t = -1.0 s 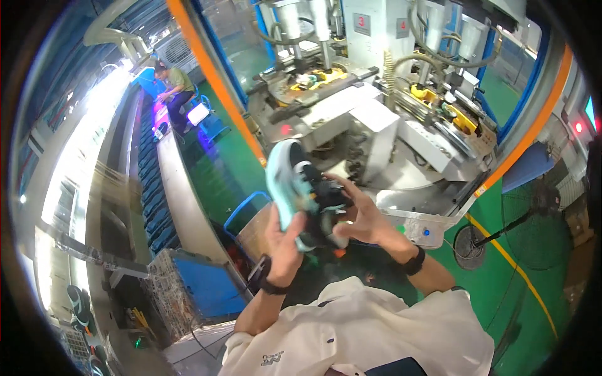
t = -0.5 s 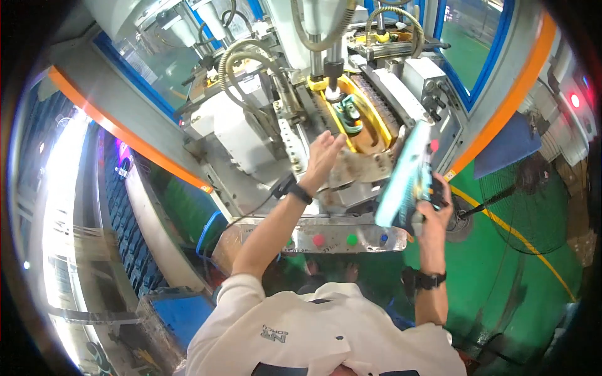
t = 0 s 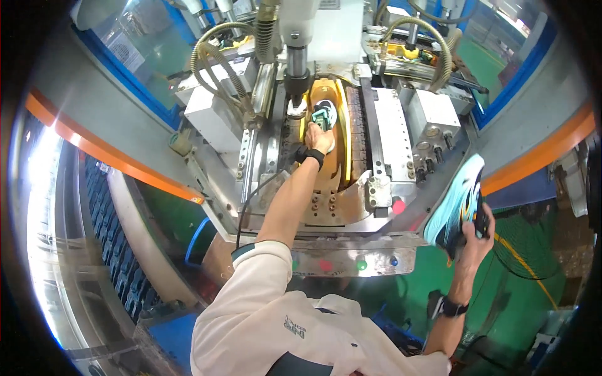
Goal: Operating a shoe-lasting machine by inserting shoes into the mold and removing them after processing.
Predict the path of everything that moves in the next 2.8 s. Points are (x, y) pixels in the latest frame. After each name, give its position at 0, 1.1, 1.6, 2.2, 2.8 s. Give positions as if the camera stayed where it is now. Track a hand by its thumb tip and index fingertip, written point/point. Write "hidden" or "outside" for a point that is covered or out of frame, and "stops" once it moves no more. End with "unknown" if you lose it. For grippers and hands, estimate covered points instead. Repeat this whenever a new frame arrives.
black and turquoise sneaker: (459, 207) (315, 126) (315, 126) hidden hidden
black and turquoise sneaker: (325, 116) (220, 327) outside outside outside
left hand: (328, 131)/(316, 127) (239, 330)/(242, 323) outside outside outside
right hand: (468, 223)/(483, 205) (270, 242)/(267, 237) (274, 234)/(270, 229) unknown

